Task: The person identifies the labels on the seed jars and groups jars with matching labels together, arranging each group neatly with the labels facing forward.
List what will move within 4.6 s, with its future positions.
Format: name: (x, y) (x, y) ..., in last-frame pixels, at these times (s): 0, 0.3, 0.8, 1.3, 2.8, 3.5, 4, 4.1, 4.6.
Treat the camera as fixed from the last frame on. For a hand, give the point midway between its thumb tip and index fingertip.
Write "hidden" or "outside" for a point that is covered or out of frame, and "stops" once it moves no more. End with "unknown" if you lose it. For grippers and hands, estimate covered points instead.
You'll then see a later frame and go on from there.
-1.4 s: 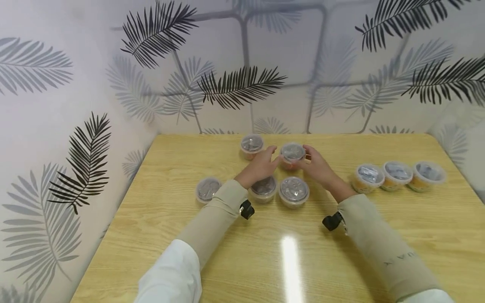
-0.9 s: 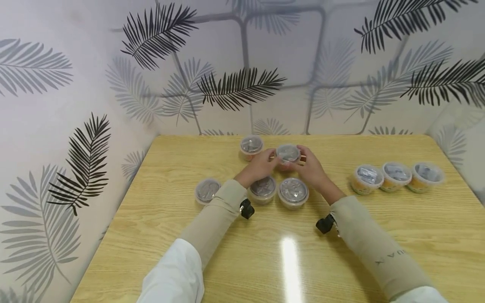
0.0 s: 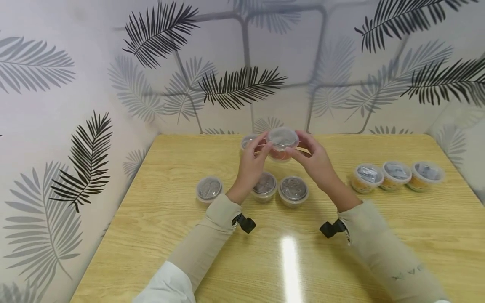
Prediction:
red seed jar with clear lid: (282, 143) (277, 147) (272, 152) (256, 159) (185, 178) (181, 184) (182, 188) stops
left hand: (269, 139) (267, 142) (261, 147) (247, 155) (180, 170) (177, 175) (180, 178) stops
right hand: (288, 141) (282, 144) (278, 148) (263, 156) (195, 174) (192, 178) (193, 183) stops

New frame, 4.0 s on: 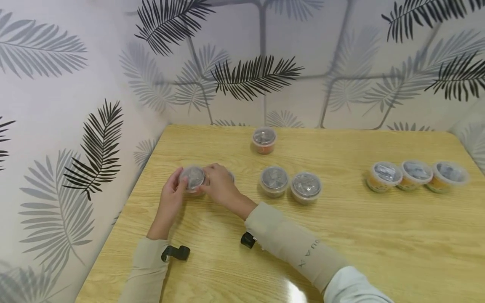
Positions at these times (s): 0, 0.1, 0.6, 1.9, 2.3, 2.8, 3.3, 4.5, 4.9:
red seed jar with clear lid: (264, 140) (264, 140) (264, 140) (264, 140) (266, 140) (267, 139) (266, 131) (260, 147) (259, 152)
left hand: (191, 171) (191, 172) (191, 172) (256, 136) (259, 134) (262, 136) (257, 128) (249, 139) (250, 143)
right hand: (203, 176) (203, 176) (204, 176) (275, 140) (272, 136) (268, 139) (268, 129) (265, 144) (265, 147)

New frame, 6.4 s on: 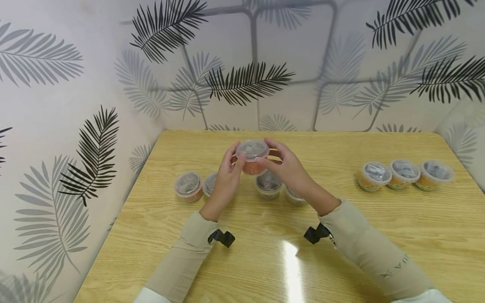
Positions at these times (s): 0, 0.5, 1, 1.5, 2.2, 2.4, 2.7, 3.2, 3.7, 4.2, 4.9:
red seed jar with clear lid: (252, 157) (254, 159) (252, 158) (253, 159) (255, 162) (254, 160) (252, 161) (251, 165) (252, 164) (251, 163) (252, 169)
left hand: (244, 148) (248, 150) (244, 150) (245, 152) (246, 152) (243, 152) (240, 152) (246, 154) (244, 155) (241, 154) (247, 158)
right hand: (261, 149) (258, 151) (262, 151) (261, 152) (261, 153) (263, 152) (263, 153) (258, 157) (260, 156) (261, 156) (257, 161)

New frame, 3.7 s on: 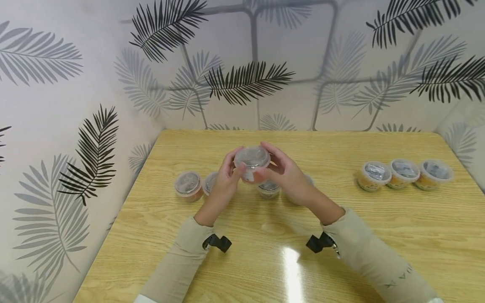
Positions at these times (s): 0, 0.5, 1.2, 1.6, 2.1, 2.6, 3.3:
red seed jar with clear lid: (252, 163) (251, 163) (252, 168) (250, 166) (246, 169) (237, 180) hidden
left hand: (244, 154) (241, 153) (247, 158) (242, 158) (239, 162) (232, 173) unknown
right hand: (260, 155) (261, 155) (257, 160) (260, 159) (254, 163) (246, 174) unknown

